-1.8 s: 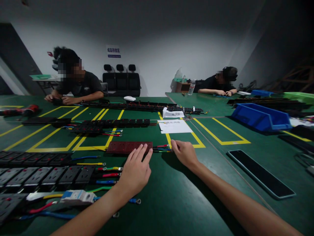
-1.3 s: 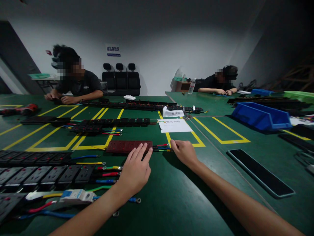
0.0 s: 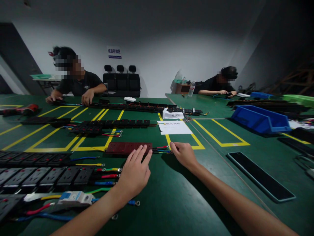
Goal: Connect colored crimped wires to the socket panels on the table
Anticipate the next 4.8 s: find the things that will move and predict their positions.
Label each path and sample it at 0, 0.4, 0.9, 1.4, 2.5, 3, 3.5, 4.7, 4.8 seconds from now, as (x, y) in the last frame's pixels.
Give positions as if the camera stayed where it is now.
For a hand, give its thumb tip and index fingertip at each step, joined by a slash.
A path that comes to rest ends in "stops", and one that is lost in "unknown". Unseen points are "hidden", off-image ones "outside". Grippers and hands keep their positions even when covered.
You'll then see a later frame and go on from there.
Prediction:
right hand: (171, 143)/(175, 155) (171, 143)/(175, 154) (171, 143)/(174, 152) (169, 144)/(170, 147) (172, 143)/(174, 148) (167, 145)/(172, 149) (167, 144)/(172, 148) (169, 143)/(173, 151) (169, 143)/(173, 152)

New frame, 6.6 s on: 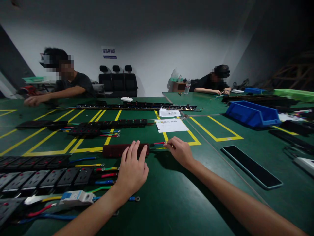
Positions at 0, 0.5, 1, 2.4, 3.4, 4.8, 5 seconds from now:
left hand: (145, 161)/(146, 146) (144, 161)/(149, 150) (144, 162)/(148, 150) (145, 162)/(148, 149) (145, 162)/(147, 153) (145, 162)/(148, 149) (144, 162)/(148, 149)
right hand: (165, 143)/(168, 147) (166, 140)/(168, 143) (165, 140)/(166, 143) (166, 139)/(170, 142) (168, 138)/(171, 143) stops

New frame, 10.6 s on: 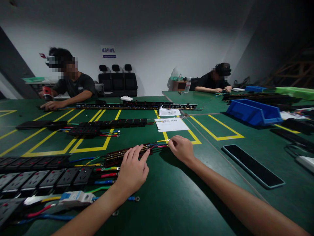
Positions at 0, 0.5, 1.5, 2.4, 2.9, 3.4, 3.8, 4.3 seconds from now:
right hand: (170, 140)/(172, 146) (169, 138)/(170, 145) (165, 139)/(171, 147) (162, 138)/(169, 140) (163, 142)/(161, 138) (167, 136)/(169, 141) (168, 137)/(169, 140) (169, 137)/(170, 143)

